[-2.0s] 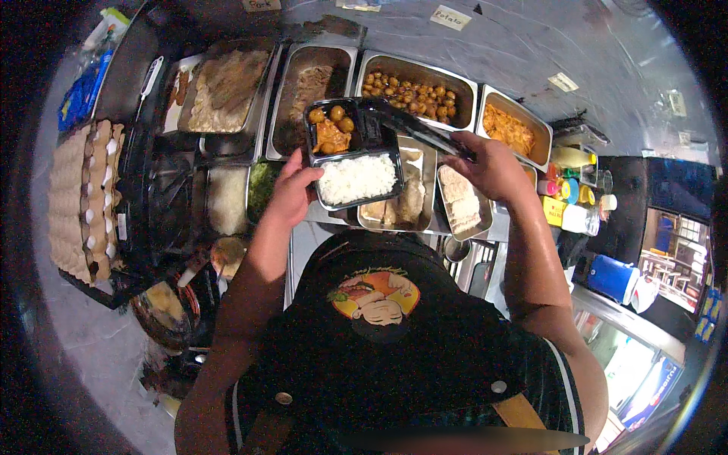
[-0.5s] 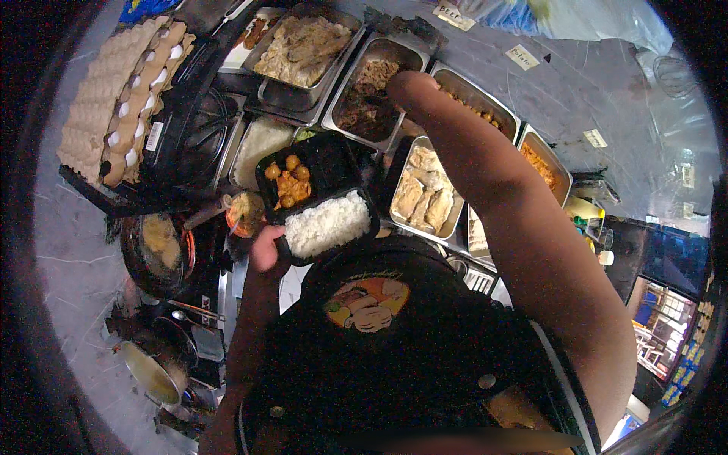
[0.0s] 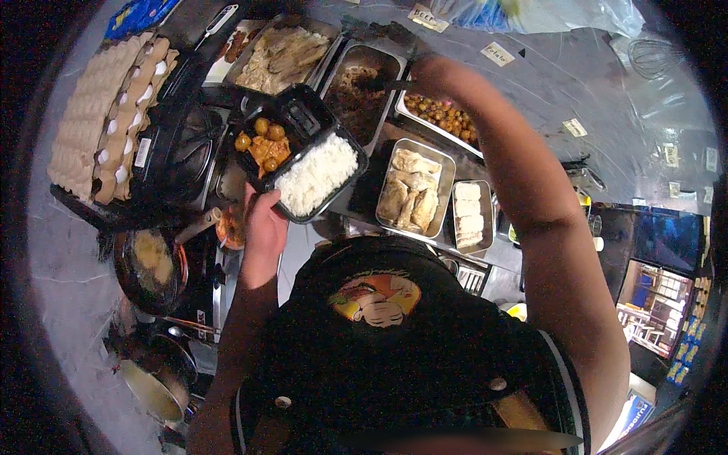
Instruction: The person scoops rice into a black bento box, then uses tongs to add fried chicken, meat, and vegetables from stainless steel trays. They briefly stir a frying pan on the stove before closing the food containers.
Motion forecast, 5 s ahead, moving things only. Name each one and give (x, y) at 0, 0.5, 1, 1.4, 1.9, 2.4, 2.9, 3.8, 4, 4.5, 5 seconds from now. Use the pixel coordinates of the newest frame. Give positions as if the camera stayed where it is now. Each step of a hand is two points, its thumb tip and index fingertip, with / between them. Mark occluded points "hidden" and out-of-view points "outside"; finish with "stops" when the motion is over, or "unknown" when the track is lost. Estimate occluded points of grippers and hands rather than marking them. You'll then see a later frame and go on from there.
black bento box: (298, 154) (283, 122) (300, 102) (351, 100) (355, 102) (359, 110) (367, 114) (371, 117) (369, 117) (369, 113) (375, 118)
black-tipped tongs: (387, 84) (395, 81) (433, 64) (415, 114) (427, 129) (425, 139) (429, 129) (431, 152) (431, 151) (439, 139) (419, 145)
portion of sliced brown meat: (362, 80) (367, 80) (365, 62) (350, 123) (353, 136) (352, 141) (354, 142) (371, 145) (369, 144) (373, 140) (374, 145)
left hand: (276, 191)/(263, 160) (274, 161)/(253, 133) (274, 125)/(286, 113) (306, 111)/(324, 102) (306, 115)/(327, 105) (309, 118)/(331, 108) (314, 119)/(338, 110) (323, 120)/(342, 109) (322, 121)/(341, 110) (322, 117)/(342, 107) (328, 120)/(345, 107)
right hand: (410, 89)/(418, 86) (417, 88)/(435, 85) (490, 89)/(487, 65) (467, 125)/(455, 95) (493, 138)/(475, 107) (486, 151)/(467, 122) (491, 144)/(474, 118) (484, 163)/(469, 137) (491, 162)/(476, 138) (500, 158)/(484, 129) (477, 159)/(462, 134)

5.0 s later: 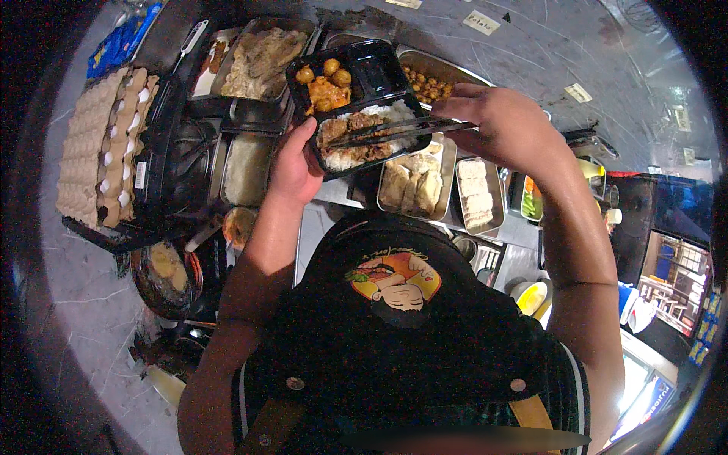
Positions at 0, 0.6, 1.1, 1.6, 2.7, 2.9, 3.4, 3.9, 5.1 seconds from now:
black bento box: (356, 107) (355, 106) (363, 111) (359, 114) (361, 109) (362, 110) (337, 125) (297, 181) (272, 336)
black-tipped tongs: (400, 130) (421, 133) (419, 128) (420, 147) (416, 139) (416, 148) (488, 110) (429, 103) (226, 93)
portion of sliced brown meat: (353, 136) (350, 137) (353, 146) (349, 149) (357, 143) (358, 143) (326, 157) (293, 216) (295, 354)
left hand: (308, 117)/(325, 100) (305, 116)/(324, 101) (309, 120)/(333, 107) (307, 123)/(330, 111) (315, 121)/(332, 107) (315, 122)/(333, 108) (283, 141)/(305, 129) (254, 202)/(278, 190) (269, 372)/(271, 349)
right hand: (464, 137)/(444, 112) (494, 139)/(473, 116) (477, 137)/(460, 113) (487, 154)/(468, 128) (475, 157)/(462, 130) (471, 163)/(459, 137) (512, 144)/(513, 116) (446, 128)/(451, 113) (241, 95)/(238, 76)

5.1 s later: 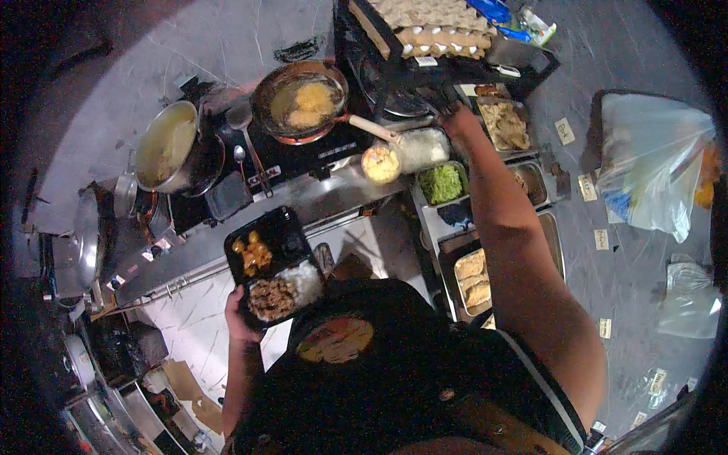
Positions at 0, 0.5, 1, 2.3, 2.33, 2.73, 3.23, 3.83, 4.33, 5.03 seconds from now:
black bento box: (273, 267) (224, 260) (260, 240) (249, 253) (247, 253) (216, 267) (206, 267) (213, 264) (219, 261) (217, 275)
silver metal tongs: hidden hidden hidden (449, 134) (442, 135) (344, 98) (339, 104) (325, 83) (317, 69) (300, 62)
portion of sliced brown meat: (272, 298) (222, 291) (262, 271) (255, 284) (252, 284) (221, 294) (210, 293) (218, 291) (225, 289) (224, 303)
large breaded cutlet: (315, 98) (315, 98) (315, 98) (315, 98) (315, 98) (315, 98) (315, 98) (288, 90) stops
left hand: (238, 285)/(257, 274) (191, 280)/(209, 268) (225, 263)/(245, 247) (220, 282)/(236, 266) (217, 282)/(234, 266) (190, 292)/(204, 276) (181, 292)/(195, 276) unknown
right hand: (440, 116)/(449, 103) (431, 91)/(435, 76) (429, 86)/(429, 66) (492, 147)/(490, 133) (488, 147)/(485, 133) (370, 106)/(373, 97) (366, 111)/(365, 103) (354, 92)/(358, 88) (338, 46)/(343, 43) (319, 38)/(321, 31)

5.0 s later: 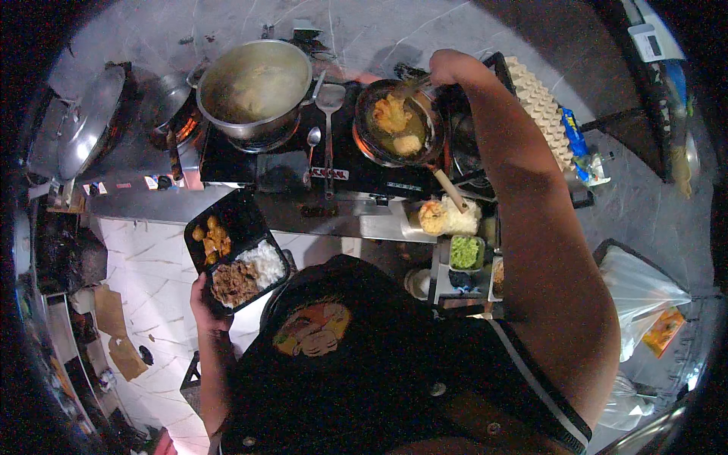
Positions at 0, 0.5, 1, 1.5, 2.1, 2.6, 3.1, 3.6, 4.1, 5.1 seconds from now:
black bento box: (237, 250) (241, 239) (241, 239) (236, 237) (235, 240) (237, 237) (239, 228) (271, 235) (296, 284) (219, 306)
silver metal tongs: (414, 89) (433, 125) (439, 144) (434, 144) (436, 134) (438, 148) (440, 160) (517, 204) (468, 161) hidden
portion of sliced brown meat: (234, 283) (237, 271) (234, 268) (232, 268) (230, 273) (230, 268) (227, 257) (263, 263) (294, 314) (227, 325)
small breaded cutlet: (406, 144) (406, 144) (418, 141) (412, 128) (425, 120) (425, 134) (415, 130) stops
left hand: (202, 270)/(221, 257) (201, 260)/(221, 248) (200, 253)/(222, 240) (197, 252)/(218, 239) (197, 257)/(218, 244) (196, 252)/(219, 241) (198, 236)/(221, 228) (225, 248)/(247, 237) (257, 303)/(276, 281) (190, 318)/(203, 295)
right hand: (445, 82)/(449, 76) (451, 136)/(454, 126) (447, 147)/(458, 154) (443, 156)/(441, 166) (445, 150)/(447, 153) (456, 173)/(455, 163) (453, 194)/(453, 192) (516, 229)/(519, 222) (486, 171)/(493, 167) (267, 266)/(252, 262)

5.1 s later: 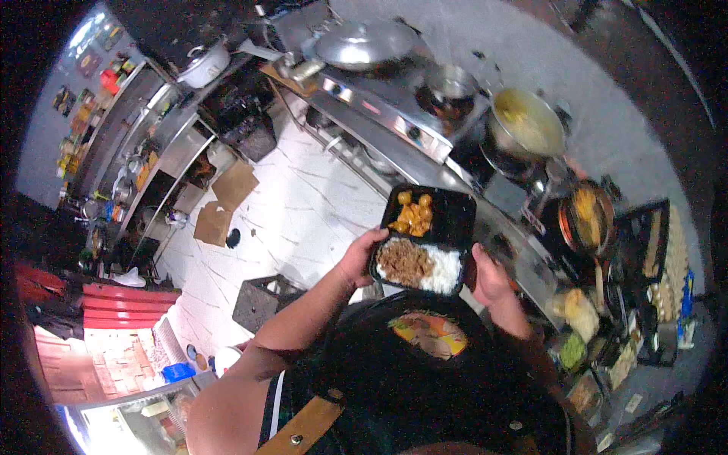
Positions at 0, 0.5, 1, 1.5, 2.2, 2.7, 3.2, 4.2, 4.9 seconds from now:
black bento box: (423, 241) (309, 172) (268, 91) (292, 77) (265, 58) (285, 38) hidden hidden hidden
portion of sliced brown meat: (405, 262) (306, 199) (261, 111) (287, 91) hidden hidden hidden hidden hidden
microwave door: hidden (263, 35) (263, 35) (261, 31) (240, 48) (253, 48) (272, 41) (267, 44) hidden
left hand: (388, 230)/(406, 227) (267, 173)/(294, 176) (232, 112)/(238, 117) (277, 36)/(273, 40) (230, 70)/(230, 67) (233, 68)/(239, 68) (289, 50)/(290, 47) (300, 68)/(295, 61) (330, 118)/(339, 117)
right hand: (479, 244)/(462, 236) (340, 160)/(328, 171) (293, 85)/(285, 92) (310, 68)/(310, 76) (279, 52)/(278, 58) (280, 50)/(279, 53) (280, 98)/(284, 102) (312, 129)/(314, 137) (271, 104)/(278, 122)

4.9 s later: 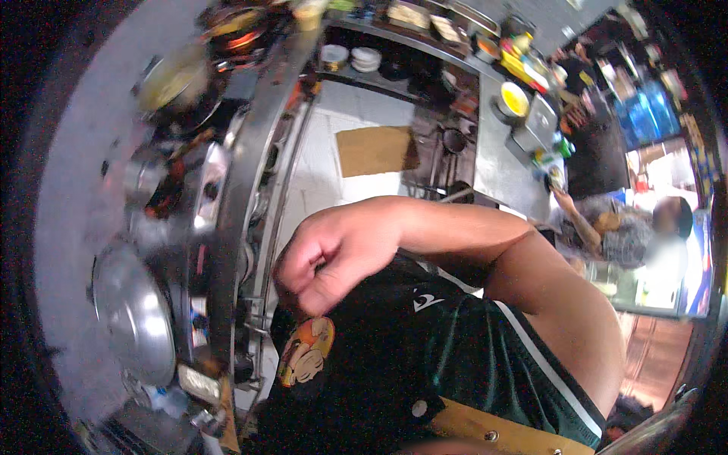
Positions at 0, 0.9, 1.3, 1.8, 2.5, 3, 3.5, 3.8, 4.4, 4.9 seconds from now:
steel pan lid: hidden hidden hidden hidden hidden hidden hidden outside (440, 3) (437, 4)
left hand: (242, 319)/(234, 315) (340, 79)/(337, 83) (365, 32)/(363, 37) outside outside outside outside outside outside outside
right hand: (310, 316)/(324, 297) (427, 72)/(434, 79) (449, 113)/(451, 120) (435, 26)/(434, 30) outside outside outside (405, 3)/(403, 5) (407, 3)/(409, 5) outside/(403, 1)

